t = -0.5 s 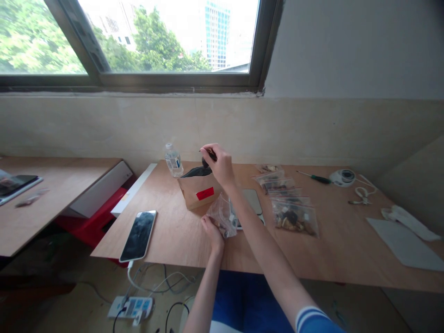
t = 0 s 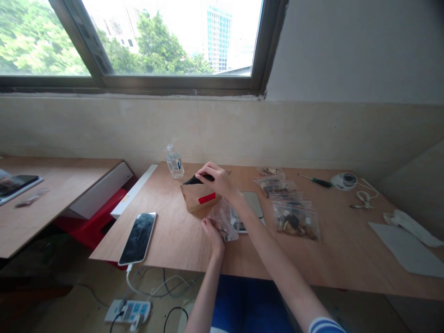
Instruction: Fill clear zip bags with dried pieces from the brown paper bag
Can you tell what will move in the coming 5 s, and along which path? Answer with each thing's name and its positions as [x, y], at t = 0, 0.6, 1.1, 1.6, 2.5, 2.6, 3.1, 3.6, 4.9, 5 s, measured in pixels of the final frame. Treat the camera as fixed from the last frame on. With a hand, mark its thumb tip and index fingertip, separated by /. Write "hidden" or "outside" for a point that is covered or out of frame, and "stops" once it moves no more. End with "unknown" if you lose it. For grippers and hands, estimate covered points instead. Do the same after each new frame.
clear zip bag: [224, 221] [223, 222] [223, 221] [223, 221] [231, 204] [230, 204] [231, 209] [229, 211] [221, 214] [221, 215]
handful of dried pieces: hidden hidden hidden hidden [224, 212] [224, 212] [227, 213] [230, 213] [197, 172] [198, 175]
right hand: [198, 176]/[197, 177] [197, 183]/[206, 193] [211, 182]/[205, 183] [222, 221]/[216, 219] [227, 203]/[224, 203] [227, 205]/[223, 201] [227, 222]/[222, 202] [227, 207]/[224, 208] [195, 172]/[190, 172] [196, 176]/[190, 174]

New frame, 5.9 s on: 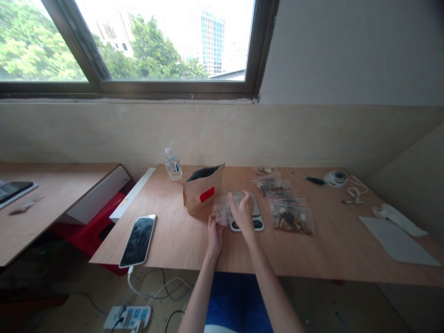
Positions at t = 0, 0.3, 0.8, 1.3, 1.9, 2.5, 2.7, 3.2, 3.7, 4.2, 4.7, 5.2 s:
clear zip bag: [225, 210] [232, 218] [227, 232] [219, 234] [213, 237] stops
clear zip bag: [292, 217] [292, 217] [292, 217] [292, 217] [292, 217] [291, 217] [290, 228] [243, 226] [247, 229] [248, 232] [261, 228] [239, 217]
left hand: [218, 217]/[218, 217] [222, 228]/[219, 226] [218, 221]/[218, 223] [207, 221]/[205, 222] [221, 236]/[219, 224] [236, 240]/[241, 238] [260, 240]/[263, 241] [250, 234]/[249, 242] [250, 228]/[248, 240] [246, 229]/[246, 242] [245, 235]/[244, 253] [223, 219]/[235, 212]
right hand: [231, 194]/[237, 192] [240, 209]/[239, 210] [235, 218]/[231, 215] [244, 226]/[239, 224] [281, 215]/[276, 208] [298, 212]/[297, 213] [285, 224]/[283, 223] [252, 235]/[246, 233] [249, 231]/[246, 234] [248, 232]/[251, 237] [278, 211]/[280, 217] [252, 210]/[257, 211]

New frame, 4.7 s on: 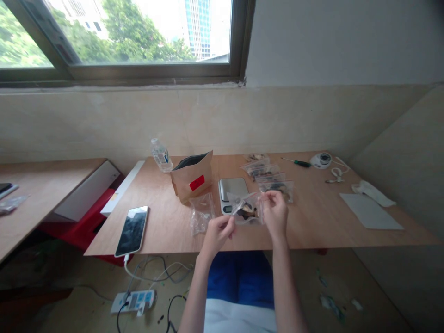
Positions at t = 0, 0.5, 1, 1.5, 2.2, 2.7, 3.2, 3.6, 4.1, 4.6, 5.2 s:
clear zip bag: [246, 209] [226, 201] [214, 197] [208, 202] [209, 204] [210, 205] [210, 203] [211, 202] [213, 204] [213, 200] [211, 204]
handful of dried pieces: hidden hidden hidden [213, 200] [215, 150] [193, 165] hidden hidden hidden hidden hidden
handful of dried pieces: hidden hidden hidden hidden hidden hidden hidden hidden hidden [217, 205] [216, 192]
left hand: [232, 217]/[232, 233] [212, 205]/[224, 197] [206, 200]/[207, 193] [200, 204]/[207, 197] unknown
right hand: [262, 192]/[265, 198] [238, 193]/[243, 194] [211, 200]/[210, 187] [207, 204]/[206, 194] [208, 153]/[216, 147] [191, 167]/[186, 163] [203, 170]/[195, 163] [212, 201]/[209, 203] [207, 205]/[208, 209] [208, 209]/[209, 210] [214, 186]/[213, 186]

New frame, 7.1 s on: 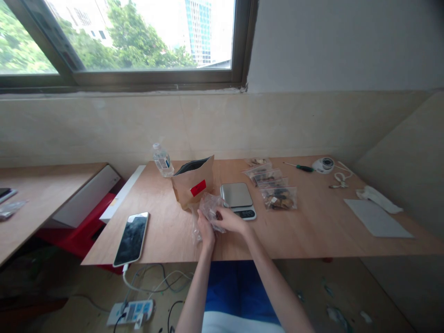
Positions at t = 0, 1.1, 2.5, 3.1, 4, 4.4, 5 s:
clear zip bag: [212, 213] [214, 214] [212, 215] [213, 216] [228, 211] [222, 212] [205, 218]
handful of dried pieces: [219, 216] [226, 212] [188, 168] hidden hidden hidden hidden
left hand: [199, 209]/[210, 205] [197, 210]/[203, 203] [197, 211]/[207, 205] [197, 211]/[211, 208] [220, 210]/[221, 207] [210, 209]/[215, 212] [192, 220]/[183, 211]
right hand: [211, 221]/[212, 220] [223, 214]/[221, 212] [184, 166]/[177, 170] [191, 169]/[178, 168] [239, 188]/[236, 193] [222, 216]/[225, 209] [270, 194]/[265, 191]

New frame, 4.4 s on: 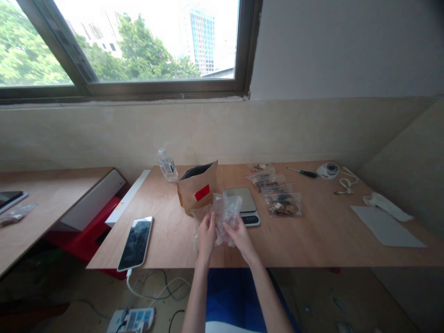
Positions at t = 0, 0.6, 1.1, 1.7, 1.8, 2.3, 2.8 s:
clear zip bag: [227, 217] [210, 223] stops
clear zip bag: [284, 204] [284, 204] [288, 205] [276, 221] [251, 215] [235, 218] [251, 223]
left hand: [214, 214]/[219, 218] [197, 225]/[188, 216] [214, 224]/[210, 212] [241, 219]/[245, 222] [246, 220]/[251, 226] [233, 219]/[235, 229] [236, 230]/[233, 245]
right hand: [226, 221]/[229, 214] [274, 199]/[269, 197] [292, 198]/[290, 196] [270, 212]/[266, 213] [256, 216]/[252, 218] [237, 221]/[238, 229] [267, 209]/[270, 218]

